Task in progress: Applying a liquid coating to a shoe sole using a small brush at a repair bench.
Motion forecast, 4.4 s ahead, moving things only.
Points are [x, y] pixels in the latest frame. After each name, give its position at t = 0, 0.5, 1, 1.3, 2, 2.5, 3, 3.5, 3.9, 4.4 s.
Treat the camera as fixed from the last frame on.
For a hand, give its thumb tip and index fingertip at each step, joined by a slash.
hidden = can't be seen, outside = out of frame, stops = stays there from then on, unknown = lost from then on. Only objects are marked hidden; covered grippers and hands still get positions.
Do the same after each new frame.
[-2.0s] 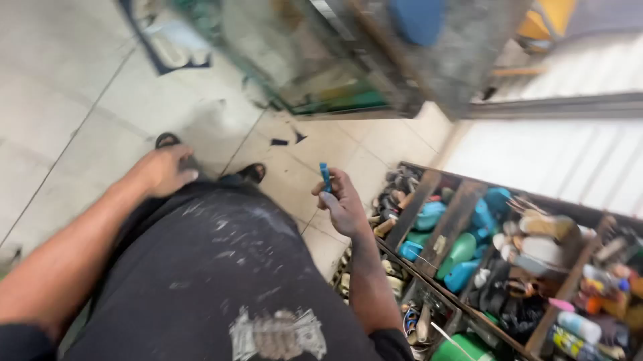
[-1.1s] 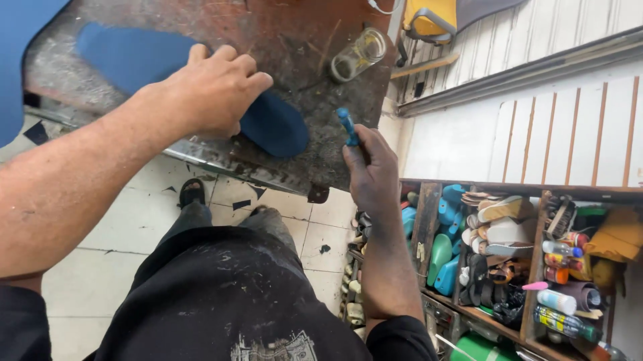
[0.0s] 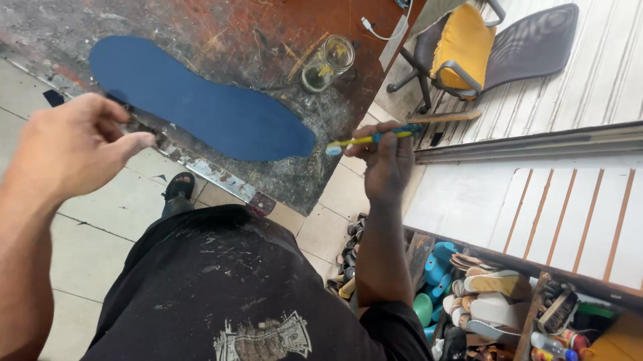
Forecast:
yellow and blue toothbrush: [374, 139] [389, 111] [363, 77] [340, 83] [347, 69] [333, 161] [307, 201] [313, 206] [302, 215] [291, 177]
dark blue shoe sole: [203, 105] [203, 105] [203, 105] [203, 105] [203, 105] [203, 105] [218, 118] [214, 121] [212, 123] [216, 130]
small glass jar: [328, 63] [328, 63] [330, 77] [329, 84] [325, 51] [298, 62] stops
left hand: [154, 136]/[126, 124] [247, 98]/[236, 60] [320, 94]/[332, 57] [321, 96]/[335, 59] [319, 79]/[324, 37] [215, 150]/[262, 55] [203, 164]/[257, 106] [191, 157]/[232, 102] [134, 121]/[161, 68] [121, 104]/[145, 72]
right hand: [388, 135]/[380, 131] [401, 117]/[416, 110] [366, 84]/[378, 72] [334, 86]/[340, 72] [354, 93]/[355, 81] [334, 184]/[339, 170] [304, 216]/[313, 207] [314, 217]/[318, 211] [299, 228]/[306, 222] [285, 194]/[292, 190]

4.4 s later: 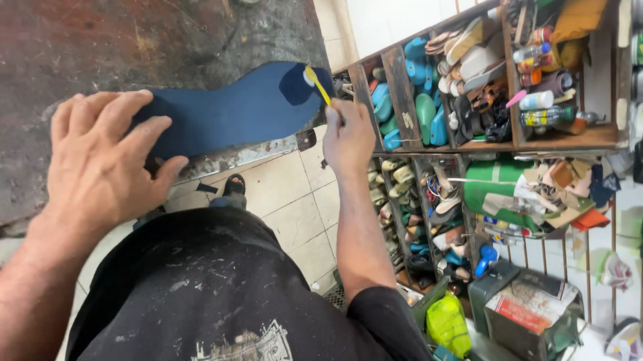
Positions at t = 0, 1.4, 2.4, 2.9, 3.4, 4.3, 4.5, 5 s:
yellow and blue toothbrush: [325, 95] [324, 132] [279, 108] [304, 151] [330, 131] [327, 42] outside outside
dark blue shoe sole: [219, 115] [228, 112] [228, 108] [231, 109] [232, 110] [236, 108] [249, 108] [249, 108]
left hand: [180, 161]/[162, 120] [187, 156]/[166, 116] [184, 154]/[165, 115] [185, 153]/[165, 113] [185, 157]/[166, 114] [182, 158]/[167, 107] [217, 150]/[177, 74] outside
right hand: [333, 111]/[333, 104] [337, 145]/[330, 151] [286, 122]/[287, 130] [310, 165]/[310, 154] [339, 144]/[336, 147] [349, 72]/[334, 38] outside outside

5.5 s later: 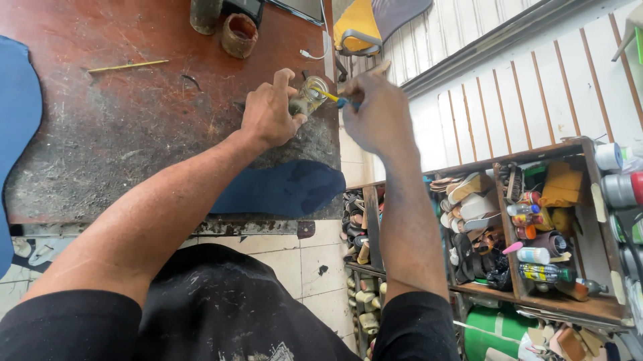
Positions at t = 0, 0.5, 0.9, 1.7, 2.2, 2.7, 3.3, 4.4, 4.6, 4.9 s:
yellow and blue toothbrush: [335, 98] [346, 150] [294, 205] [320, 185] [309, 214] [324, 223] [313, 214] [343, 206] [337, 200] [356, 141]
small glass jar: [308, 96] [301, 110] stops
left hand: [302, 121]/[291, 77] [282, 130]/[273, 83] [198, 216]/[198, 163] [195, 210]/[193, 161] [198, 209]/[194, 167] [197, 208]/[192, 173] [196, 209]/[191, 175] [197, 214]/[193, 179] [197, 213]/[192, 177] [195, 212]/[192, 170]
right hand: [349, 110]/[346, 102] [355, 168]/[354, 156] [301, 218]/[301, 210] [328, 199]/[327, 195] [318, 234]/[311, 238] [330, 240]/[329, 247] [320, 238]/[317, 244] [348, 221]/[345, 227] [340, 222]/[340, 214] [373, 167]/[366, 145]

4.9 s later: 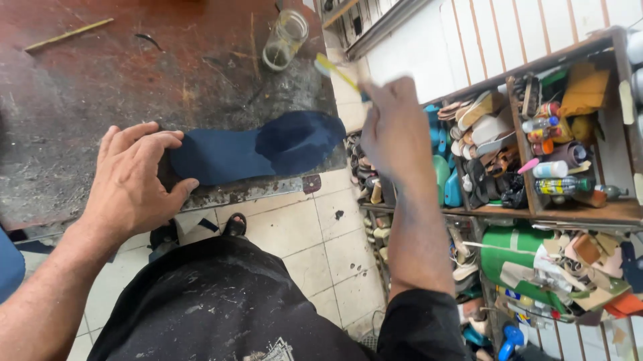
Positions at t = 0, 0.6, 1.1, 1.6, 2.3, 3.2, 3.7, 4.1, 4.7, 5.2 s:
yellow and blue toothbrush: [348, 80] [291, 30] [324, 23] [267, 162] [266, 146] [197, 170] [239, 177] [269, 167] [239, 159] [230, 173]
left hand: [191, 188]/[176, 145] [192, 188]/[173, 140] [88, 204]/[49, 174] outside [159, 183]/[157, 168] [122, 177]/[127, 173] [137, 181]/[137, 177] [154, 189]/[157, 176] [154, 187]/[159, 174] [148, 184]/[149, 176]
right hand: [370, 109]/[359, 84] [306, 24]/[300, 30] [347, 26]/[343, 31] [284, 173]/[286, 166] [270, 171]/[268, 159] [215, 177]/[216, 178] [250, 182]/[249, 184] [279, 177]/[278, 174] [253, 176]/[252, 171] [236, 179]/[235, 175]

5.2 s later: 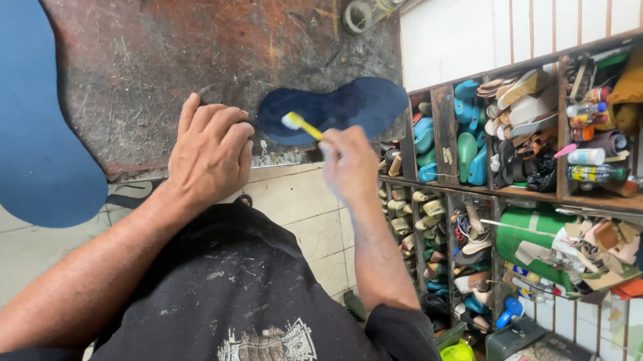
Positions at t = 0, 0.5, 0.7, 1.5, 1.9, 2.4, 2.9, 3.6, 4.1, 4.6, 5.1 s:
yellow and blue toothbrush: [314, 133] [311, 129] [323, 146] outside outside [359, 152] [331, 152] [309, 155] [323, 163] [335, 154] [393, 150]
left hand: [250, 138]/[251, 130] [249, 137]/[251, 124] [249, 138]/[252, 126] [243, 140]/[249, 126] [244, 141]/[251, 125] [252, 146]/[254, 121] [265, 142]/[268, 112] [264, 141]/[266, 115] [251, 126]/[265, 115] [260, 138]/[262, 109] [271, 141]/[263, 108]
right hand: [320, 140]/[320, 136] [324, 145]/[319, 143] [339, 156]/[334, 145] outside outside [373, 162]/[375, 154] [343, 163]/[341, 160] [323, 165]/[323, 164] [329, 169]/[327, 170] [342, 162]/[341, 162] [392, 163]/[390, 162]

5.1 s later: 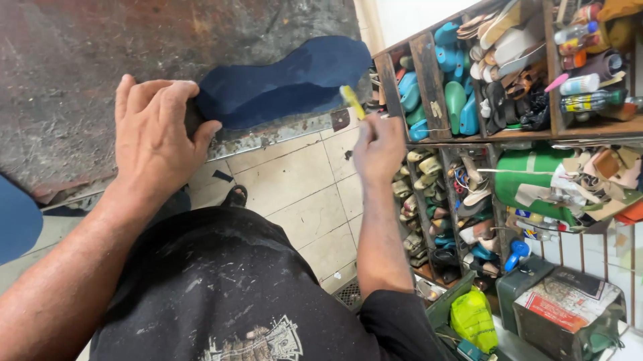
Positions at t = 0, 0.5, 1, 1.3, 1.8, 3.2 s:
yellow and blue toothbrush: [359, 111] [330, 113] [315, 89] [356, 84] [330, 105] [363, 123]
left hand: [215, 126]/[192, 91] [214, 126]/[191, 90] [212, 125]/[190, 88] [211, 123]/[190, 89] [214, 127]/[195, 91] [237, 144]/[218, 79]
right hand: [360, 126]/[358, 125] [342, 119]/[339, 117] [314, 107]/[310, 108] [354, 100]/[352, 99] [336, 117]/[330, 121] [369, 132]/[364, 137]

